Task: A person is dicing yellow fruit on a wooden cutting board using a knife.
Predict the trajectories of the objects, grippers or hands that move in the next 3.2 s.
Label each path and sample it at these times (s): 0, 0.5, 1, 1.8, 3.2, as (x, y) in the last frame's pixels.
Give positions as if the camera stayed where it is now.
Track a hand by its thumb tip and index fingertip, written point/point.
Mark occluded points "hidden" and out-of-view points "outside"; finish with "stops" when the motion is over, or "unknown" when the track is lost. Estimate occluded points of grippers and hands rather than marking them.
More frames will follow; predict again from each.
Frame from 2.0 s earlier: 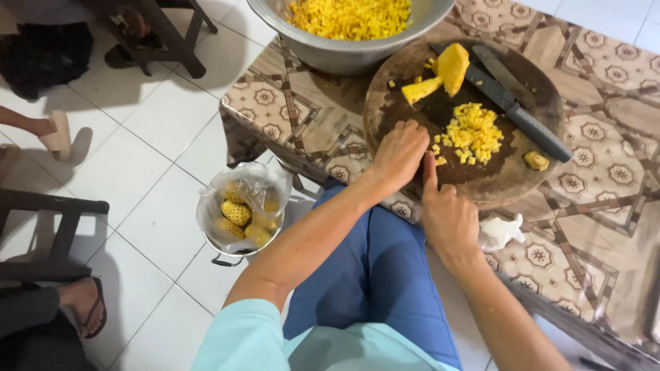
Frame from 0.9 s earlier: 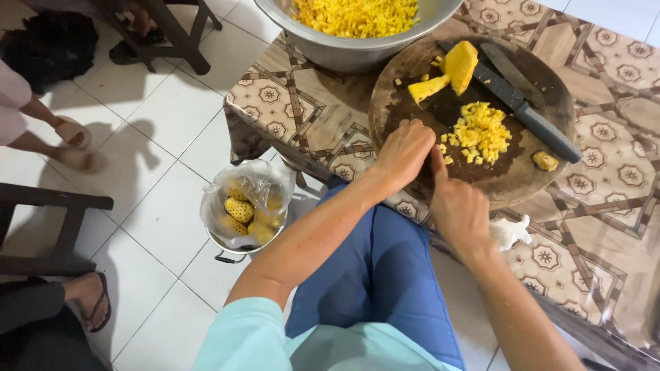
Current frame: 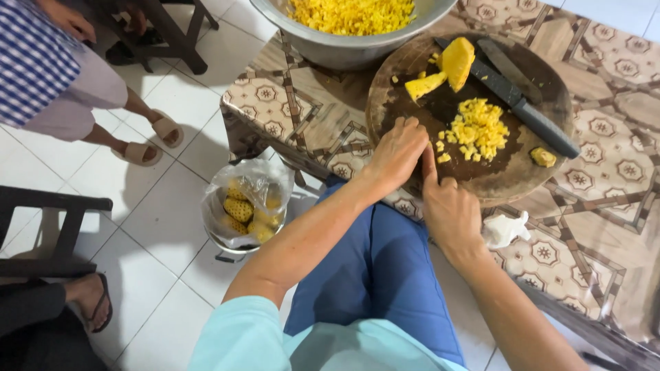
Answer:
small paring knife: (428, 147) (427, 147) (429, 150) (452, 149) (465, 145)
left hand: (413, 147)/(416, 147) (406, 151)/(413, 145) (403, 156)/(411, 145) (536, 167)/(607, 142) (425, 94)/(420, 81)
right hand: (437, 197)/(430, 170) (440, 192)/(428, 152) (440, 192)/(432, 153) (461, 174)/(480, 129) (481, 183)/(471, 152)

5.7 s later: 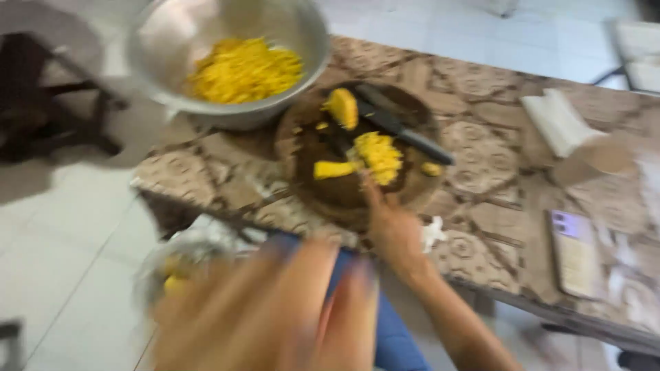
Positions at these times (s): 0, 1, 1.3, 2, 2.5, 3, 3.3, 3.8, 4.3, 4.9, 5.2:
small paring knife: (363, 173) (347, 183) (348, 182) (344, 187) (348, 184) (340, 183) (340, 187) (344, 183) (333, 183) stops
narrow yellow pineapple slice: (333, 169) (338, 169) (337, 168) (339, 167) (338, 167) (336, 169) (336, 167) (333, 170) (331, 175) (333, 173) (322, 178)
left hand: (347, 295)/(357, 276) (331, 176)/(332, 166) (327, 178)/(329, 169) (327, 188)/(330, 173) (324, 187)/(328, 174) (324, 189)/(325, 174) (323, 189)/(324, 176) (319, 188)/(321, 176) (318, 187)/(320, 178) (319, 188)/(322, 178) (309, 189)/(312, 183)
right hand: (382, 214)/(367, 178) (366, 220)/(352, 186) (369, 216)/(356, 188) (366, 227)/(350, 189) (370, 213)/(358, 186) (360, 214)/(346, 184) (362, 222)/(346, 188) (362, 214)/(352, 186) (351, 221)/(338, 185) (345, 217)/(333, 186) (356, 217)/(342, 186)

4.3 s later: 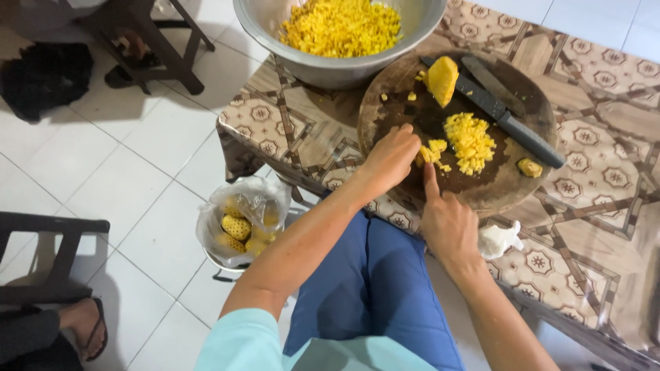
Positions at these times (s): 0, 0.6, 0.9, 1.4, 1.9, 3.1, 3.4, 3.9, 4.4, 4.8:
small paring knife: (427, 163) (423, 160) (427, 165) (419, 162) (422, 166) (427, 168) (422, 162) (463, 163) (463, 165) (456, 166)
left hand: (402, 163)/(407, 154) (403, 165)/(409, 155) (393, 163)/(398, 157) (402, 167)/(405, 155) (397, 168)/(400, 159) (394, 164)/(399, 160) (391, 158)/(399, 155) (420, 153)/(438, 146) (421, 152)/(419, 156) (424, 173)/(425, 169)
right hand: (436, 207)/(431, 166) (432, 202)/(425, 166) (445, 204)/(437, 168) (431, 202)/(424, 164) (435, 204)/(426, 167) (450, 207)/(434, 172) (438, 200)/(425, 167) (481, 197)/(474, 167) (479, 200)/(471, 174) (473, 201)/(465, 174)

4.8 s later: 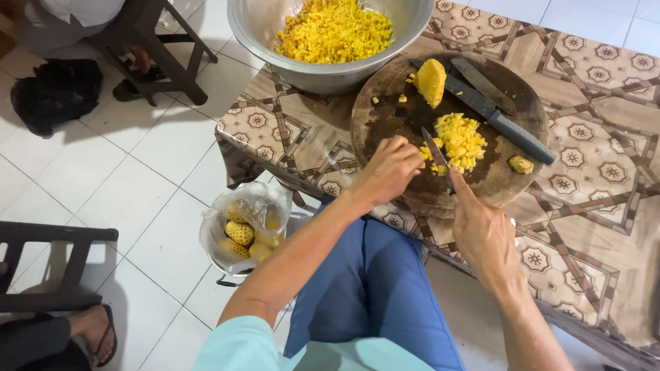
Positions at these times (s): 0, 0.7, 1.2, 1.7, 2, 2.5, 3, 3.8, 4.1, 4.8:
small paring knife: (443, 165) (437, 163) (430, 164) (413, 169) (421, 170) (418, 170) (416, 171) (458, 164) (460, 166) (445, 181)
left hand: (417, 173)/(417, 169) (407, 172)/(409, 176) (406, 167)/(403, 157) (398, 172)/(398, 164) (394, 170)/(395, 168) (395, 170)/(397, 163) (392, 175)/(396, 162) (418, 163)/(423, 163) (427, 175)/(432, 172) (402, 164)/(394, 161)
right hand: (461, 199)/(453, 173) (455, 197)/(445, 174) (451, 198)/(440, 171) (430, 210)/(418, 172) (442, 211)/(430, 180) (436, 210)/(422, 175) (433, 210)/(421, 177) (476, 200)/(467, 172) (477, 204)/(471, 176) (460, 216)/(453, 190)

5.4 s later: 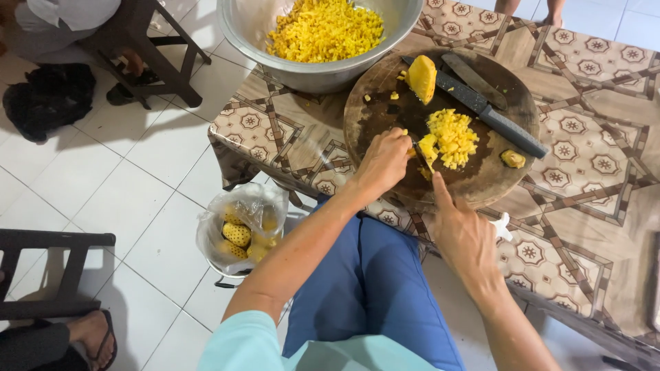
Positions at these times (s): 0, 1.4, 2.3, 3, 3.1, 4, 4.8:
small paring knife: (431, 171) (420, 166) (425, 170) (409, 185) (409, 182) (442, 161) (430, 166)
left hand: (407, 158)/(405, 154) (398, 167)/(402, 158) (391, 160)/(397, 143) (414, 141)/(420, 147) (408, 133)/(414, 139) (398, 138)/(401, 138) (401, 152)/(403, 139)
right hand: (447, 208)/(434, 175) (439, 204)/(425, 170) (435, 213)/(427, 178) (435, 218)/(422, 197) (432, 218)/(418, 192) (461, 199)/(452, 169) (447, 210)/(438, 175)

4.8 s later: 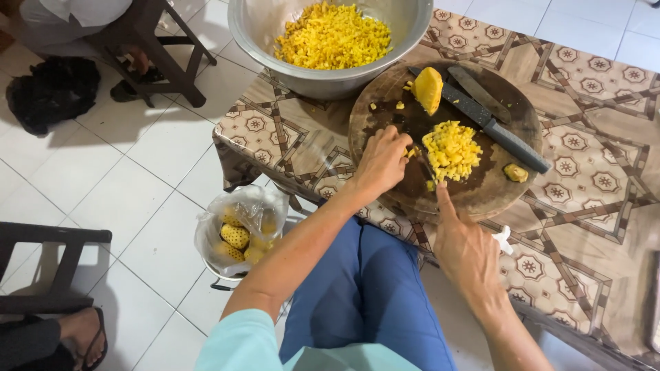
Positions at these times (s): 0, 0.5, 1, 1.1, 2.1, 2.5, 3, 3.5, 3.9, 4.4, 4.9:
small paring knife: (434, 177) (448, 182) (445, 179) (441, 177) (427, 170) (421, 166) (428, 175) (416, 168) (425, 184) (425, 186) (437, 178)
left hand: (405, 162)/(408, 149) (416, 157)/(412, 156) (414, 165)/(422, 157) (414, 165)/(422, 156) (394, 160)/(395, 152) (393, 159)/(396, 160) (389, 158)/(391, 161) (391, 157)/(395, 153) (421, 157)/(431, 157) (419, 148)/(422, 153) (398, 163)/(397, 165)
right hand: (450, 221)/(442, 186) (463, 225)/(455, 190) (461, 225)/(448, 184) (456, 223)/(442, 181) (445, 212)/(434, 176) (440, 207)/(427, 174) (446, 214)/(435, 185) (428, 202)/(420, 172) (440, 220)/(429, 187) (439, 229)/(431, 189) (454, 222)/(444, 182)

